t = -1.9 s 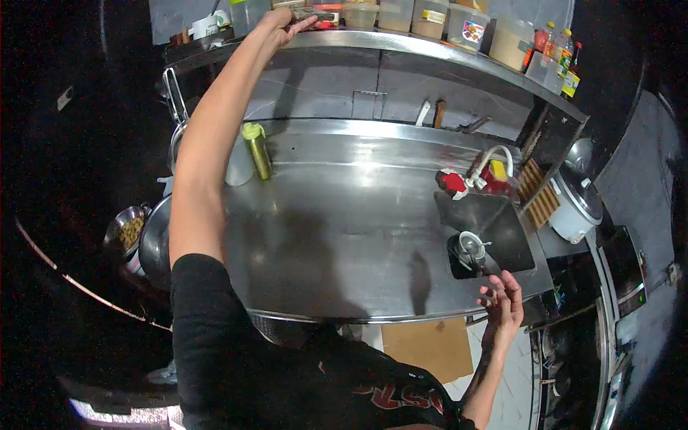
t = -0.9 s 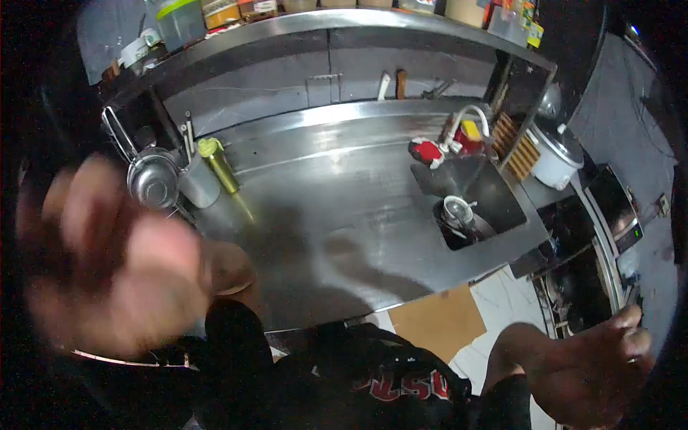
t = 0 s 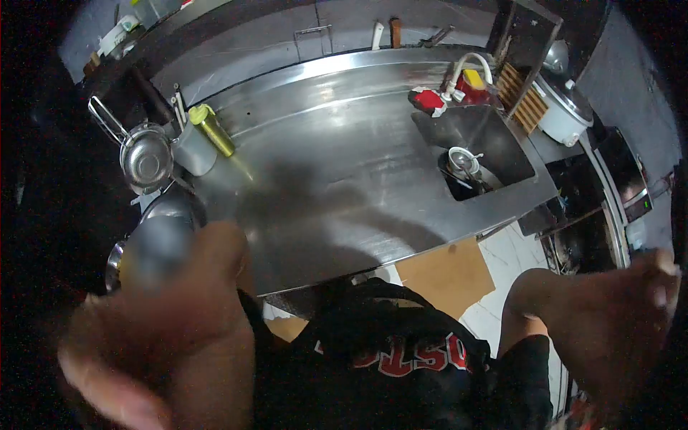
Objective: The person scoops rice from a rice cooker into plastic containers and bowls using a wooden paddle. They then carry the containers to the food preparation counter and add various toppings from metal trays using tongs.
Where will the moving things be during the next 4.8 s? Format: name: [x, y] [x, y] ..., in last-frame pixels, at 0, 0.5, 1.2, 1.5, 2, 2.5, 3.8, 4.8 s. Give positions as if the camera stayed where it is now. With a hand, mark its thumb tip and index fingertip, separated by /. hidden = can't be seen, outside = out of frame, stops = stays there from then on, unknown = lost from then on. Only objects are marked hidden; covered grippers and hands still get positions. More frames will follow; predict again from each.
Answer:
pink-framed eyeglasses: hidden [417, 150] [367, 122] [317, 10] outside outside hidden hidden
left hand: [133, 390]/[82, 281] [241, 117]/[233, 51] [330, 115]/[345, 107] [266, 21]/[271, 14] outside outside [498, 407]/[497, 407] [570, 355]/[565, 360]
right hand: [632, 372]/[653, 326] [533, 146]/[531, 132] [422, 122]/[417, 107] [456, 90]/[456, 54] [469, 161]/[470, 141] [474, 224]/[477, 212] [426, 425]/[425, 422] [560, 404]/[560, 400]

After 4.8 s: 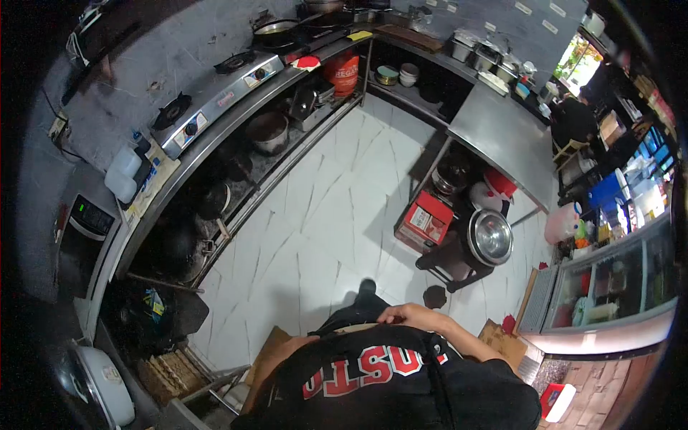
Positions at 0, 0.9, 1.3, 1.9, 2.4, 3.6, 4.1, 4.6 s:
left hand: [309, 348]/[317, 339] [321, 191]/[323, 191] [316, 180]/[315, 182] [264, 107]/[285, 99] [238, 76]/[251, 76] [368, 10]/[377, 11] outside outside
right hand: [387, 326]/[378, 318] [370, 177]/[365, 177] [367, 167]/[362, 168] [379, 71]/[366, 71] [349, 47]/[339, 60] [430, 2]/[427, 7] [443, 2]/[441, 5] [489, 29]/[490, 30]

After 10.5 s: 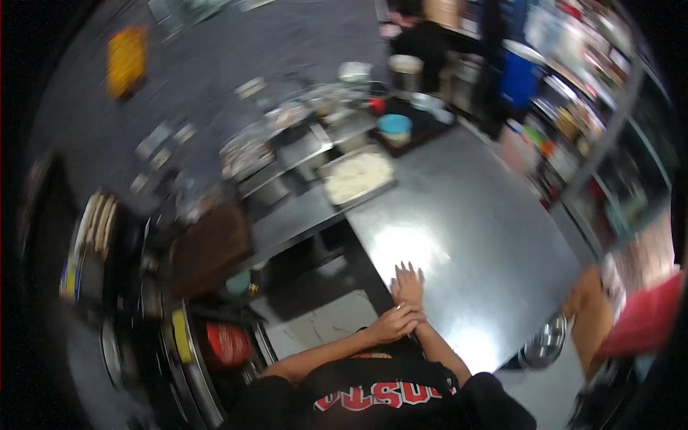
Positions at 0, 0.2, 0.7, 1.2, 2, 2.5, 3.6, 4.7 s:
left hand: [414, 317]/[418, 313] [376, 348]/[382, 344] [347, 422]/[361, 418] outside outside outside unknown
right hand: [394, 277]/[397, 263] [393, 276]/[395, 263] [365, 325]/[360, 312] [370, 413]/[360, 406] outside outside unknown

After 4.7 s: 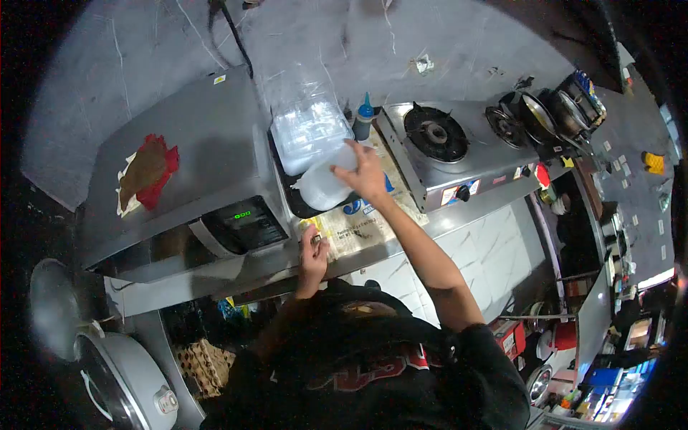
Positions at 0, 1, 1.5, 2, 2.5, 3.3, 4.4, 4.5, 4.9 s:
stack of clear round plastic containers: [326, 180] [367, 185] [338, 186] [324, 175] stops
clear round plastic container: hidden hidden [390, 170] [384, 157] [398, 176] [426, 204] [408, 210] [408, 211] [432, 209]
left hand: [328, 239]/[316, 223] [358, 191]/[334, 161] [331, 184]/[322, 170] [313, 192]/[300, 175] [370, 181]/[370, 177] [299, 160]/[307, 161] [350, 163]/[328, 130] [348, 166]/[331, 135] [330, 131]/[321, 114]
right hand: [335, 170]/[349, 138] [406, 165]/[407, 147] [404, 157]/[410, 141] [407, 144]/[411, 131] [424, 165]/[425, 150] [458, 204]/[456, 193] [442, 205]/[424, 199] [443, 206]/[422, 202] [460, 210]/[433, 197]

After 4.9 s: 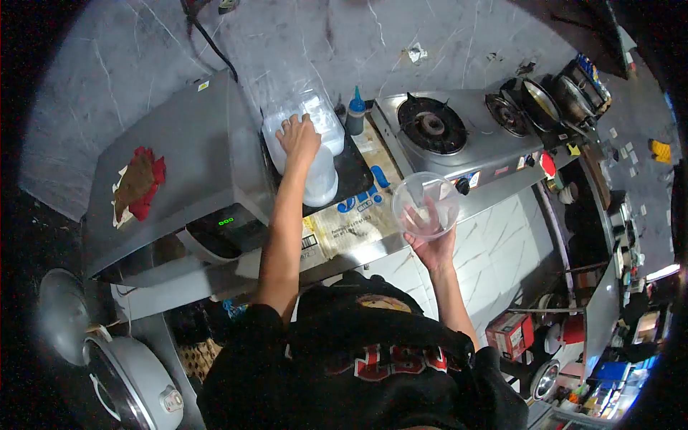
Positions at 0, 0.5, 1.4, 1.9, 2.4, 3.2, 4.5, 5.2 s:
clear round plastic container: [426, 205] [439, 206] [457, 195] [355, 208] [316, 318] outside outside outside
steel rice cooker lid with white handle: [111, 387] [111, 387] [111, 387] [111, 387] [111, 387] [111, 387] outside outside
left hand: [317, 130]/[308, 112] [312, 132]/[309, 112] [393, 201]/[396, 129] [370, 263]/[304, 193] [346, 333]/[273, 334] outside outside outside
right hand: [455, 207]/[427, 193] [471, 208]/[440, 192] [481, 196]/[444, 176] [392, 186]/[359, 188] [326, 303]/[303, 299] outside unknown

